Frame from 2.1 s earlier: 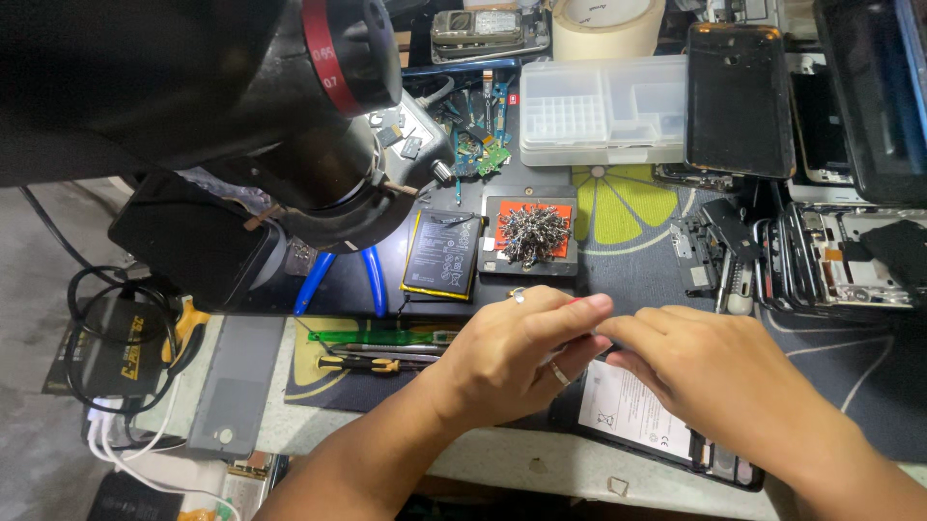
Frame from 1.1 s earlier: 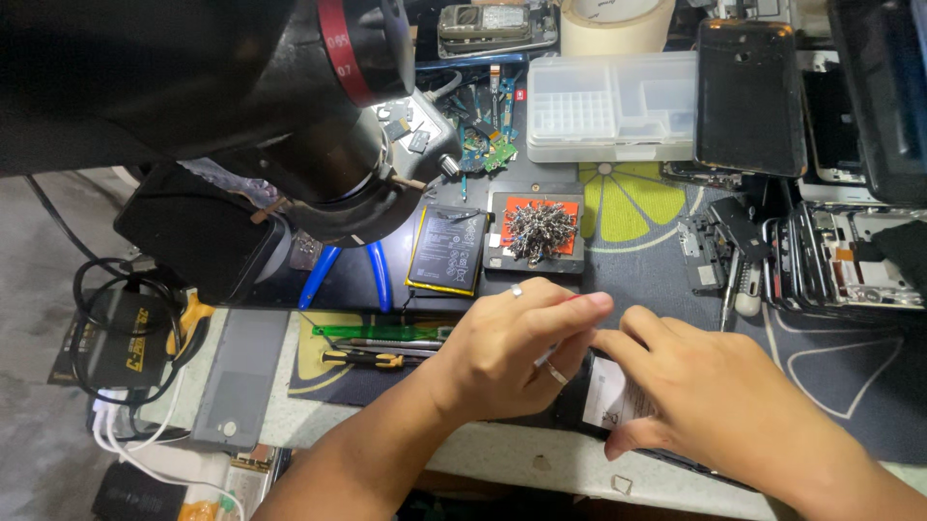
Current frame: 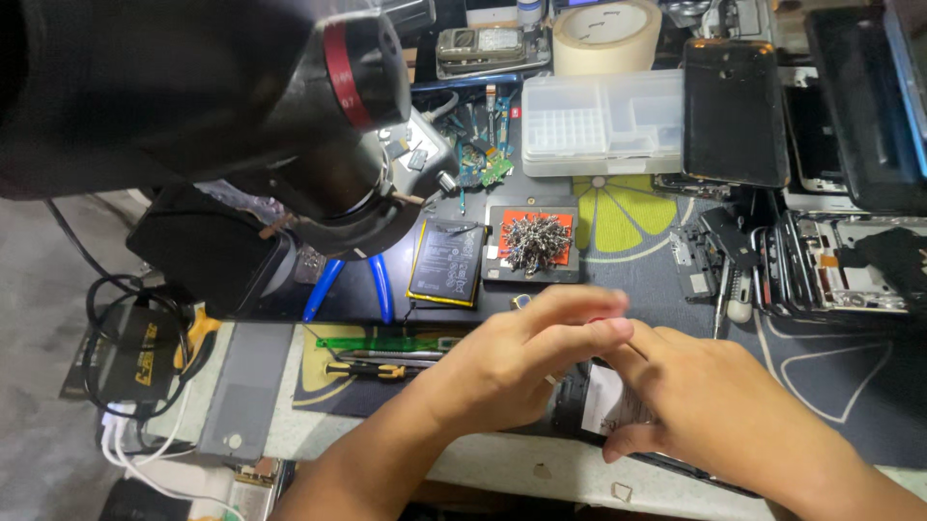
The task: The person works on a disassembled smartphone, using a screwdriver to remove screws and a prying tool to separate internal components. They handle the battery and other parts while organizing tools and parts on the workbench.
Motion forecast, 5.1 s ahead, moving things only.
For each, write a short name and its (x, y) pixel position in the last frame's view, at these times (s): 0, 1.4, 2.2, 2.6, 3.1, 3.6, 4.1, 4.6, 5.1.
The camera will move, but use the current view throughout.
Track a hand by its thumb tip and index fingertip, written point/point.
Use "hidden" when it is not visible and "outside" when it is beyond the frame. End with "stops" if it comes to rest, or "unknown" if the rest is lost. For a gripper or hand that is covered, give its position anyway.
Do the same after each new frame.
opened black smartphone with white battery: (626, 407) (622, 404) (623, 404) (626, 405) (650, 424) (648, 418) (621, 397) stops
left hand: (581, 354)/(612, 327) (590, 354)/(609, 313) (583, 354)/(611, 316) (586, 354)/(606, 314) (587, 349)/(573, 300) (587, 353)/(568, 306) (588, 357)/(605, 323) (583, 357)/(609, 321) (584, 351)/(612, 311)
right hand: (607, 455)/(604, 353) (612, 450)/(601, 352) (613, 449)/(600, 348) (613, 432)/(601, 341) (598, 392)/(603, 349) (603, 376)/(617, 349) (615, 439)/(625, 348) (614, 433)/(631, 352) (613, 432)/(633, 350)

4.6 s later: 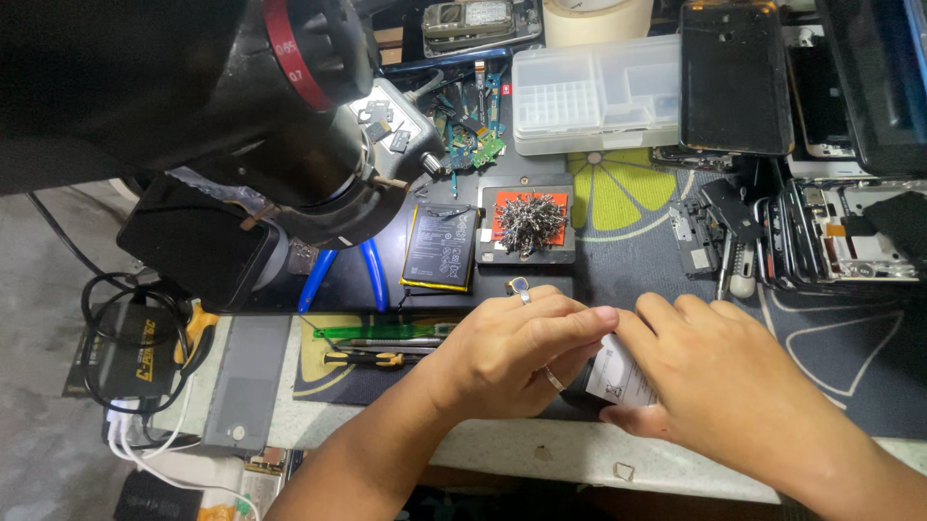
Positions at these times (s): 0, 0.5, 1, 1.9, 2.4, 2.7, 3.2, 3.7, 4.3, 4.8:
opened black smartphone with white battery: (624, 379) (625, 378) (624, 377) (633, 377) (630, 374) (650, 392) (678, 401) (674, 397) stops
left hand: (583, 343)/(609, 306) (585, 336)/(612, 295) (595, 353)/(611, 312) (605, 355)/(622, 309) (607, 352)/(614, 303) (599, 352)/(621, 316) (607, 357)/(629, 323) (601, 363)/(628, 326) (595, 345)/(577, 298) (597, 337)/(575, 291)
right hand: (619, 418)/(636, 334) (618, 417)/(638, 333) (610, 417)/(632, 333) (621, 412)/(636, 330) (621, 413)/(630, 323) (616, 392)/(618, 312) (619, 376)/(621, 315) (619, 373)/(620, 321) (616, 362)/(611, 324) (612, 357)/(623, 333)

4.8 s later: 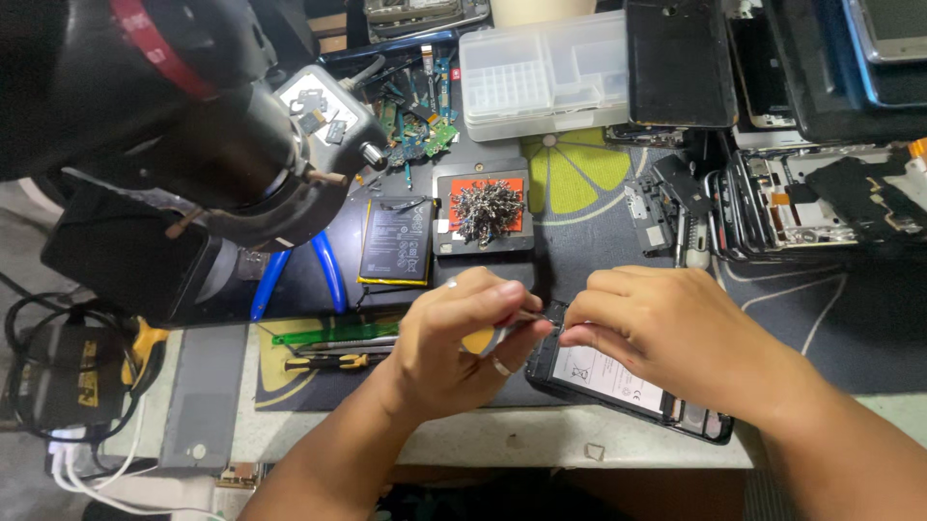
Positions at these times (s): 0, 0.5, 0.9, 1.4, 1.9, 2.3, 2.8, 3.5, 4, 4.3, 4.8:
opened black smartphone with white battery: (623, 379) (581, 364) (577, 363) (577, 361) (583, 366) (647, 405) (641, 388) (646, 386) (648, 386) (649, 383) (657, 383)
silver precision screwdriver with red cap: (519, 318) (502, 348) (503, 347) (504, 345) (544, 325) (546, 334) (528, 339) (539, 337) (549, 336) stops
left hand: (545, 331)/(510, 287) (534, 341)/(541, 299) (537, 344)/(553, 305) (536, 337)/(551, 297) (533, 341)/(539, 291) (551, 342)/(545, 305) (558, 335)/(531, 303) (564, 339)/(541, 305) (565, 339)/(557, 298) (576, 338)/(566, 299) (575, 336)/(561, 297)
right hand: (565, 349)/(575, 322) (575, 403)/(557, 309) (574, 401)/(556, 310) (574, 400)/(558, 305) (578, 405)/(558, 306) (586, 413)/(556, 314) (586, 383)/(559, 313) (584, 359)/(555, 316) (587, 357)/(557, 315) (585, 357)/(564, 316) (592, 357)/(562, 323)

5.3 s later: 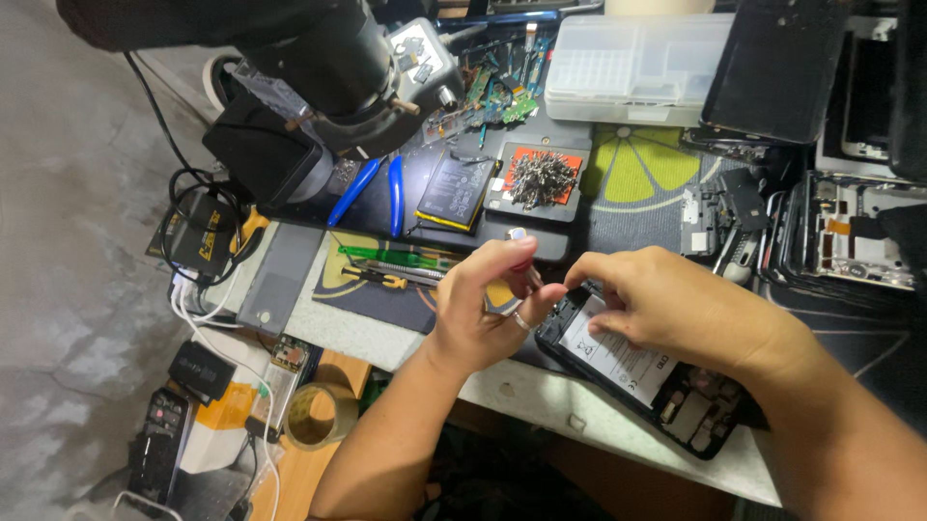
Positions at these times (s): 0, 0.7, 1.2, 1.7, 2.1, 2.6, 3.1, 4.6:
silver precision screwdriver with red cap: (532, 281) (529, 276) (520, 261) (512, 267) (525, 266) (506, 308) (508, 311) (520, 320)
left hand: (560, 286)/(523, 244) (554, 274)/(521, 233) (542, 278)/(483, 221) (537, 275)/(480, 227) (554, 282)/(507, 229) (527, 320)/(494, 283) (526, 318)/(499, 289) (528, 337)/(508, 296)
right hand: (578, 328)/(563, 286) (573, 324)/(565, 290) (570, 326)/(573, 306) (570, 320)/(567, 309) (559, 330)/(572, 309) (575, 344)/(560, 293) (568, 347)/(553, 295) (571, 358)/(558, 297)

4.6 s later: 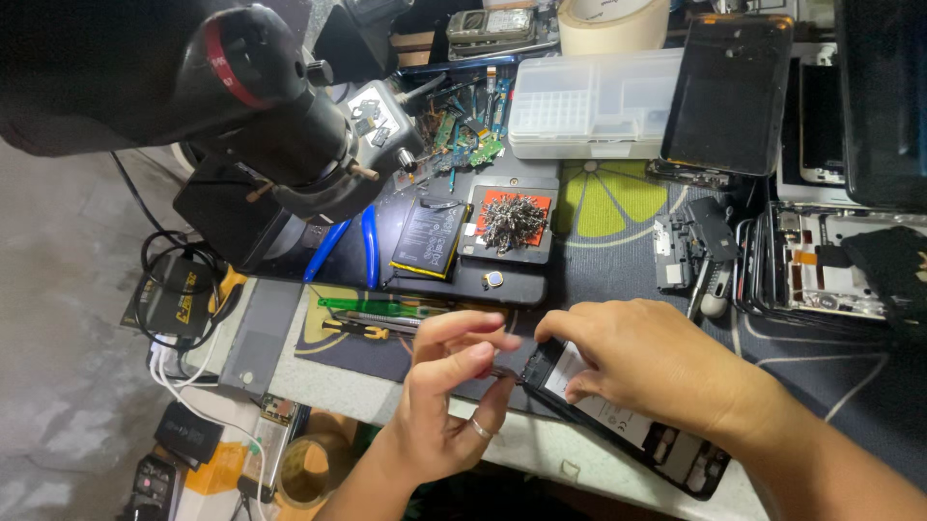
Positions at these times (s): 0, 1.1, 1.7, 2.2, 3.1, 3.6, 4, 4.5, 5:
opened black smartphone with white battery: (624, 418) (617, 403) (624, 406) (653, 425) (633, 405) (636, 403) (649, 403) (649, 403) (635, 399)
silver precision screwdriver with red cap: (500, 372) (500, 366) (475, 357) (475, 343) (500, 362) (520, 373) (514, 371) (509, 374) (510, 362)
left hand: (511, 385)/(483, 353) (513, 377)/(483, 337) (508, 374)/(434, 342) (510, 352)/(426, 317) (509, 378)/(477, 336) (522, 378)/(514, 351) (512, 383)/(502, 351) (513, 377)/(493, 339) (516, 374)/(503, 346)
right hand: (559, 400)/(540, 336) (557, 385)/(540, 329) (547, 388)/(539, 338) (541, 378)/(564, 355) (573, 366)/(557, 328) (581, 358)/(556, 322) (615, 254)/(606, 239) (594, 286)/(588, 276) (585, 350)/(564, 337)

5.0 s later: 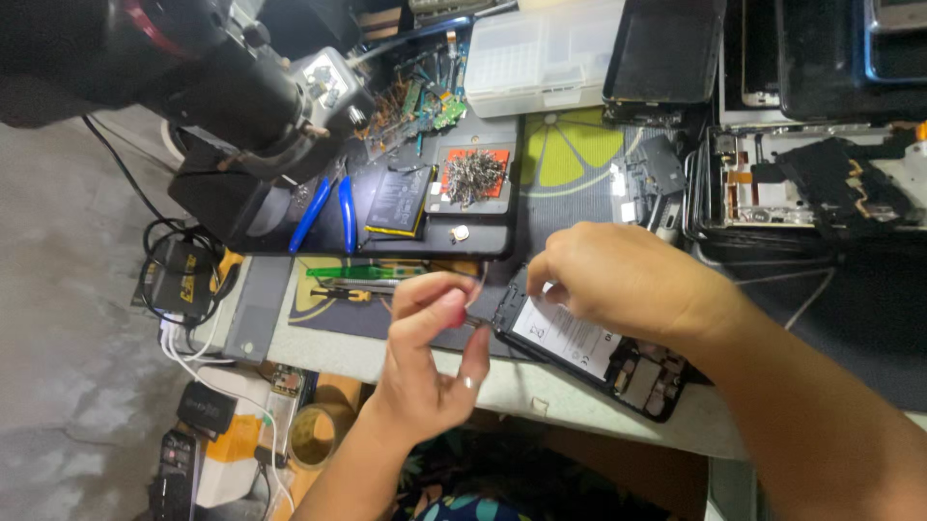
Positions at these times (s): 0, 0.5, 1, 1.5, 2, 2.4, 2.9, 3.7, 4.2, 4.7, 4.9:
opened black smartphone with white battery: (587, 343) (587, 352) (588, 351) (587, 350) (587, 345) (594, 344) (597, 350) (612, 359) (608, 359) stops
silver precision screwdriver with red cap: (471, 318) (475, 325) (466, 324) (446, 304) (451, 279) (438, 298) (462, 310) (444, 313) stops
metal tweezers: (362, 287) (362, 287) (362, 287) (362, 287) (362, 287) (362, 287) (362, 287) (362, 287) (392, 282) (389, 273) (360, 272)
left hand: (482, 331)/(453, 300) (494, 338)/(458, 304) (493, 335)/(424, 292) (488, 315)/(387, 286) (498, 281)/(406, 258) (445, 304)/(403, 298) (432, 338)/(440, 313) (365, 305)/(367, 288) (396, 310)/(402, 301) (409, 299)/(402, 293) (392, 287)/(378, 274)
right hand: (550, 305)/(532, 295) (552, 307)/(536, 300) (554, 308)/(534, 296) (528, 317)/(533, 304) (535, 276)/(548, 268) (542, 283)/(544, 262) (541, 305)/(514, 273) (548, 314)/(549, 274) stops

